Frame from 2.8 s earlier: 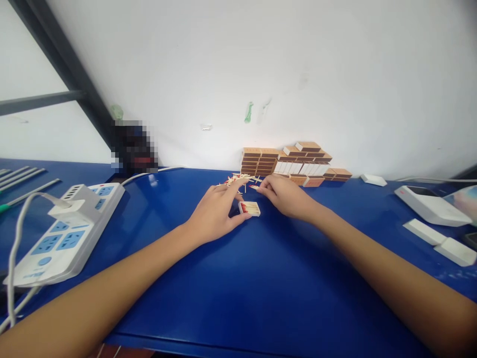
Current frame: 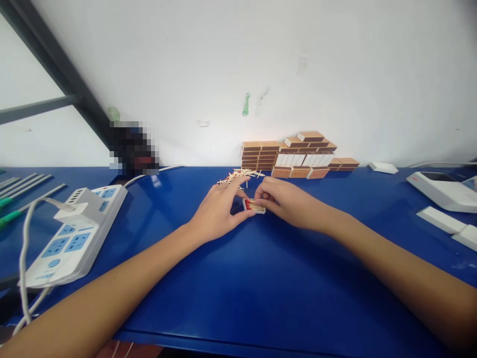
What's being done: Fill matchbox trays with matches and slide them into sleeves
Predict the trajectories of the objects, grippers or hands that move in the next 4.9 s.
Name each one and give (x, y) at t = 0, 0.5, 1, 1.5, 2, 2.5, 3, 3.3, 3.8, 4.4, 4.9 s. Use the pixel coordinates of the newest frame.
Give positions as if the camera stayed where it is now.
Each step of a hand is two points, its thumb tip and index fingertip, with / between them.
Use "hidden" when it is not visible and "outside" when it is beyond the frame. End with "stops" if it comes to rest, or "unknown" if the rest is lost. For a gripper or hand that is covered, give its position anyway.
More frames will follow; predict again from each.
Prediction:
white matchbox tray with red-tipped matches: (254, 207) (252, 202) (259, 210) (259, 211) (260, 213) (261, 213) (259, 214) (260, 214) (260, 216) (260, 215) (263, 211)
left hand: (254, 213)/(254, 178) (250, 209)/(250, 177) (257, 218)/(257, 184) (258, 218)/(259, 184) (260, 223)/(261, 187) (259, 224)/(262, 189) (260, 223)/(264, 189) (259, 223)/(264, 189) (260, 224)/(264, 189) (259, 224)/(264, 189) (258, 219)/(260, 182)
right hand: (258, 200)/(260, 204) (264, 187)/(267, 189) (270, 200)/(270, 203) (265, 209)/(266, 214) (266, 212)/(261, 219) (268, 205)/(271, 209) (264, 213)/(264, 218) (262, 213)/(263, 218) (262, 212)/(267, 216) (266, 206)/(269, 211) (272, 189)/(274, 190)

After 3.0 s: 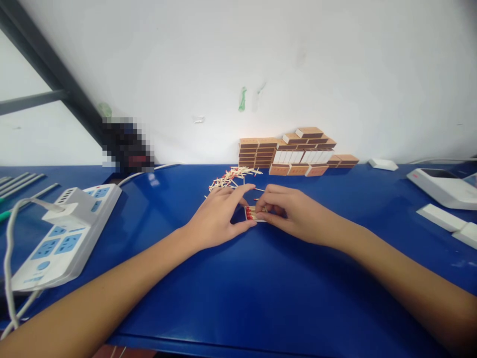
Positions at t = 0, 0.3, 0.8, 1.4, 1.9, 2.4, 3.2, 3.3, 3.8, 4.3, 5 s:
right hand: (261, 213)/(261, 217) (259, 212)/(259, 217) (258, 211)/(264, 216) (262, 205)/(265, 210) (269, 187)/(271, 189) (268, 193)/(269, 195) (260, 216)/(263, 218) (261, 217)/(264, 220) (260, 218)/(264, 222) (269, 197)/(272, 199) (273, 201)/(278, 199)

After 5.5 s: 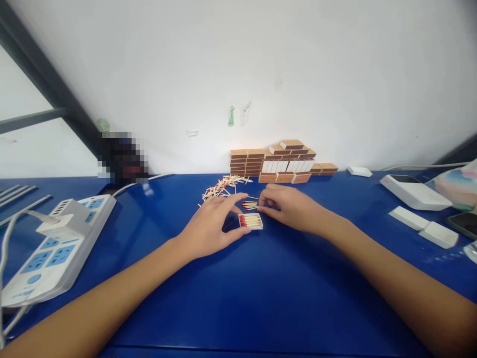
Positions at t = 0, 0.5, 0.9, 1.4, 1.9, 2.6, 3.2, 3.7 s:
white matchbox tray with red-tipped matches: (251, 222) (249, 223) (249, 224) (249, 221) (248, 214) (242, 199) hidden hidden
orange-brown matchbox sleeve: (326, 166) (326, 166) (326, 166) (326, 166) (326, 166) (262, 193) (240, 214) (234, 179)
left hand: (248, 229)/(248, 195) (250, 233)/(251, 198) (248, 234)/(251, 201) (247, 231)/(249, 199) (246, 223)/(245, 195) (241, 211)/(237, 185) (255, 235)/(242, 191) (234, 190)/(228, 170)
right hand: (261, 207)/(264, 209) (248, 222)/(251, 223) (248, 224)/(252, 225) (271, 196)/(277, 199) (332, 164)/(340, 172) (265, 191)/(278, 202) (252, 211)/(238, 212) (262, 199)/(257, 191)

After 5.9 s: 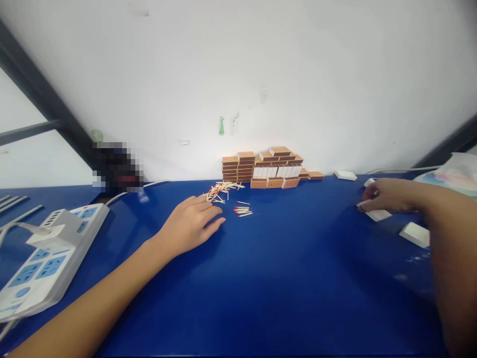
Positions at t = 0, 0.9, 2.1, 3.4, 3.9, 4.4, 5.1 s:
white matchbox tray: (376, 212) (238, 231) (234, 228) (234, 234) (234, 233) (235, 234) (230, 229)
small bunch of red-tipped matches: (242, 210) (241, 211) (243, 224) hidden hidden hidden hidden
left hand: (222, 219)/(221, 216) (238, 246)/(233, 231) (234, 239)/(232, 228) (231, 242)/(231, 232) (232, 242)/(231, 231) (233, 243)/(232, 234) (230, 237)/(230, 227)
right hand: (339, 196)/(350, 194) (242, 215)/(242, 211) (244, 221)/(245, 222) (248, 223)/(255, 227) (243, 227)/(244, 231) (242, 218)/(251, 220) (245, 203)/(249, 205)

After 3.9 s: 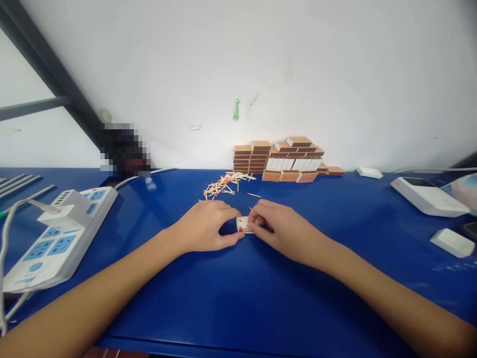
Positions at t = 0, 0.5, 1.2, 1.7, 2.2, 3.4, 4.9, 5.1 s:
white matchbox tray: (247, 225) (250, 225) (246, 220) (241, 216) (242, 218) (242, 218) stops
left hand: (242, 233)/(241, 222) (242, 235)/(241, 225) (240, 228)/(239, 218) (236, 225)/(234, 216) (236, 226)/(233, 218) (237, 226)/(234, 217) stops
right hand: (255, 219)/(255, 223) (253, 209)/(262, 212) (256, 195)/(260, 196) (254, 183)/(254, 183) (251, 181)/(254, 181) (247, 221)/(253, 224) (250, 204)/(252, 205) (250, 210)/(250, 211)

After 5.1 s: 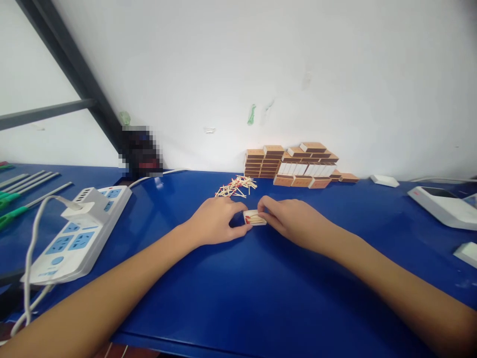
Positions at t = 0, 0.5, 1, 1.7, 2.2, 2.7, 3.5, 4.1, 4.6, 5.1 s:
white matchbox tray: (255, 218) (257, 220) (257, 220) (261, 227) (261, 228) (259, 225) (261, 223) stops
left hand: (250, 227)/(246, 217) (252, 228)/(249, 216) (252, 228)/(249, 216) (254, 235)/(252, 223) (254, 237)/(249, 225) (254, 232)/(251, 221) (253, 231)/(252, 218) (256, 238)/(252, 225) (254, 232)/(252, 219) (255, 233)/(253, 221)
right hand: (264, 214)/(264, 215) (265, 218)/(265, 219) (263, 219)/(264, 221) (264, 198)/(265, 201) (254, 186)/(258, 189) (277, 207)/(279, 212) (272, 224)/(267, 227) (260, 201)/(268, 205) (271, 215)/(276, 221) (270, 224)/(273, 224)

